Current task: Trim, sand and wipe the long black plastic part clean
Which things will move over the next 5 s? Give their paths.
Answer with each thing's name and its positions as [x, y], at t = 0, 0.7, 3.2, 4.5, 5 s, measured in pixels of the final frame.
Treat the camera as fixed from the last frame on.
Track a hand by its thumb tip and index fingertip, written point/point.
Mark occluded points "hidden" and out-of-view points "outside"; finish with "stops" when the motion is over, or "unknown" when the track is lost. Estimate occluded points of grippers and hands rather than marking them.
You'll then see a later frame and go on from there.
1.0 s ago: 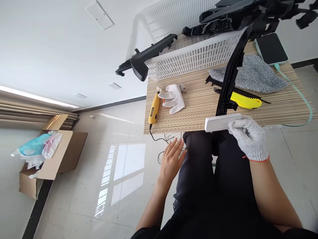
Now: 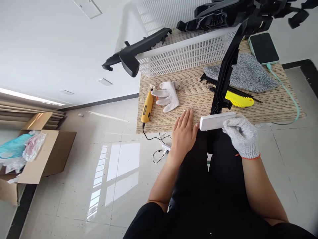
white and grey sanding block: [217, 121] [217, 121] [220, 116] [228, 118] [232, 124]
left hand: [195, 124]/[194, 110] [165, 142]/[160, 137] [202, 138]/[202, 134] unknown
right hand: [224, 127]/[225, 125] [223, 126]/[224, 124] [224, 124]/[224, 121] [232, 129]/[233, 126] [229, 129]/[235, 118]

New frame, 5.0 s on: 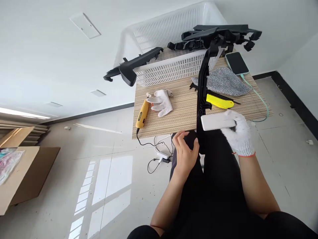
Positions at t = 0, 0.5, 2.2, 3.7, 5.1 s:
long black plastic part: [202, 92] [202, 92] [202, 92] [182, 87] [170, 80]
white and grey sanding block: [218, 121] [203, 116] [203, 120] [209, 119] [177, 86]
left hand: [196, 142]/[192, 137] [197, 136]/[196, 128] [196, 137]/[197, 134] [185, 118]/[186, 122] [183, 126]/[184, 127]
right hand: [216, 126]/[219, 116] [208, 116]/[209, 117] [212, 116]/[213, 118] [200, 141]/[209, 132] [180, 82]/[180, 71]

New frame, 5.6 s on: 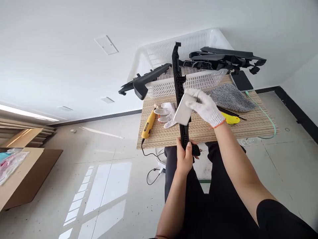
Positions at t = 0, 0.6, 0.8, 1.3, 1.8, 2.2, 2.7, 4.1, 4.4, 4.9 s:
long black plastic part: [179, 93] [182, 90] [179, 91] [180, 90] [190, 83] [182, 91] [185, 85] [186, 86] [185, 92] [185, 90]
white and grey sanding block: [185, 109] [188, 105] [183, 112] [184, 113] [188, 104] [182, 118] [186, 107] [188, 101] [196, 105] [201, 101]
right hand: [186, 101]/[185, 91] [188, 102]/[189, 94] [188, 102]/[189, 98] [178, 128]/[173, 105] [179, 124]/[184, 91] [177, 131]/[182, 96] [176, 124]/[190, 89] [179, 113]/[191, 86] [192, 110]/[194, 93] [201, 98]/[205, 82]

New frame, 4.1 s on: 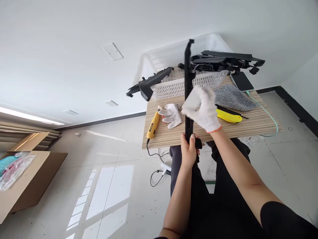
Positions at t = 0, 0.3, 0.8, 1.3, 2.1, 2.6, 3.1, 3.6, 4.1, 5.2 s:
long black plastic part: [189, 88] [188, 93] [188, 92] [188, 88] [188, 88] [186, 89] [188, 88] [186, 87] [181, 91] [182, 88]
white and grey sanding block: [192, 102] [200, 105] [204, 101] [191, 106] [192, 106] [184, 114] [182, 119] [187, 107] [181, 115] [193, 104]
left hand: [193, 134]/[191, 137] [195, 136]/[193, 138] [194, 137]/[192, 139] [195, 137]/[193, 140] [193, 136]/[193, 139] [191, 135]/[191, 137] [191, 135]/[187, 131] [193, 135]/[193, 137] [192, 135]/[190, 134] [186, 132]/[183, 136]
right hand: [183, 113]/[194, 88] [196, 110]/[197, 95] [204, 98]/[208, 84] [194, 105]/[194, 92] [184, 117]/[193, 96] [178, 127]/[185, 99] [178, 130]/[180, 103] [178, 119]/[193, 92] [177, 129]/[174, 108] [190, 108]/[187, 94]

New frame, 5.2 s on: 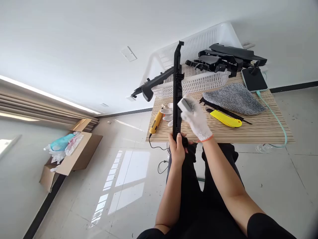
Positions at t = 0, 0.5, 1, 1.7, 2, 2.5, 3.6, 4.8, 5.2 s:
long black plastic part: [177, 90] [173, 88] [177, 86] [175, 84] [174, 81] [177, 81] [176, 86] [182, 82] [180, 83]
white and grey sanding block: [186, 106] [189, 120] [194, 115] [191, 116] [192, 110] [197, 109] [205, 126] [185, 120] [193, 120]
left hand: [178, 132]/[178, 136] [181, 122]/[183, 123] [191, 128]/[189, 124] [190, 126]/[192, 121] [190, 126]/[191, 121] [190, 126]/[192, 121] [183, 125]/[192, 123] [190, 127]/[192, 123] [191, 128]/[192, 124]
right hand: [180, 110]/[182, 95] [190, 116]/[193, 120] [197, 120]/[198, 108] [192, 111]/[196, 104] [192, 111]/[195, 106] [198, 110]/[203, 102] [206, 120]/[211, 119] [191, 113]/[196, 108] unknown

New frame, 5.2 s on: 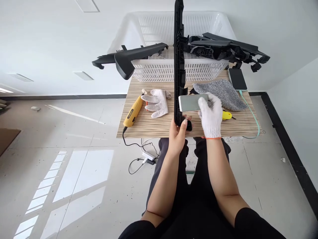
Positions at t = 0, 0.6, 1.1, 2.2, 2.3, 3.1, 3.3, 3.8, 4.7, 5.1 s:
long black plastic part: [179, 63] [179, 68] [177, 68] [177, 70] [179, 70] stops
white and grey sanding block: [188, 112] [206, 112] [200, 118] [198, 116] [191, 125] [195, 121] [196, 123] [199, 128] [203, 117] [206, 117]
left hand: [186, 121]/[184, 116] [177, 119]/[185, 118] [181, 119]/[185, 119] [181, 120]/[186, 120] [181, 120]/[186, 120] [181, 119]/[187, 120] [181, 119]/[187, 119] [178, 118]/[185, 119] [174, 116]/[180, 116] [172, 115]/[181, 115]

